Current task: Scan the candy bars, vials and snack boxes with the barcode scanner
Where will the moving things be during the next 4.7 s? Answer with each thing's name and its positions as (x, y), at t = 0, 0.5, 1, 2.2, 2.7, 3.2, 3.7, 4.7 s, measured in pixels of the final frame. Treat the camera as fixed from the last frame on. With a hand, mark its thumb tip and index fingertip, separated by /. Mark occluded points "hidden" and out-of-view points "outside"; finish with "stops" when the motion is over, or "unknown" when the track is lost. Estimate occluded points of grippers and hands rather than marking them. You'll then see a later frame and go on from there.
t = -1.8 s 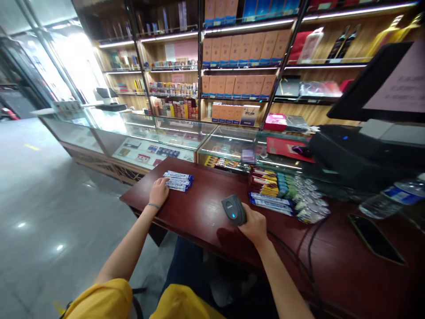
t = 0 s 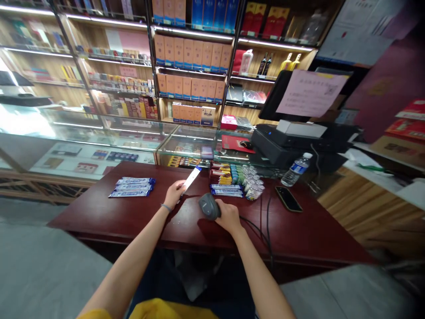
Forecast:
gray handheld barcode scanner: (209, 206) (216, 203) (250, 205) (254, 209) (253, 209) (247, 205) (210, 201) (199, 205)
blue and white candy bar: (191, 179) (186, 177) (227, 191) (233, 193) (232, 195) (226, 197) stops
left hand: (187, 186)/(187, 182) (185, 184)/(182, 181) (213, 191)/(218, 187) (226, 196)/(230, 194) (225, 197)/(230, 195) (218, 199)/(220, 193) (162, 194)/(164, 188) (136, 196)/(138, 192)
right hand: (216, 213)/(215, 203) (220, 210)/(220, 199) (251, 211)/(254, 201) (257, 213)/(260, 204) (256, 213)/(259, 204) (247, 210)/(252, 201) (212, 206)/(213, 197) (204, 207)/(203, 198)

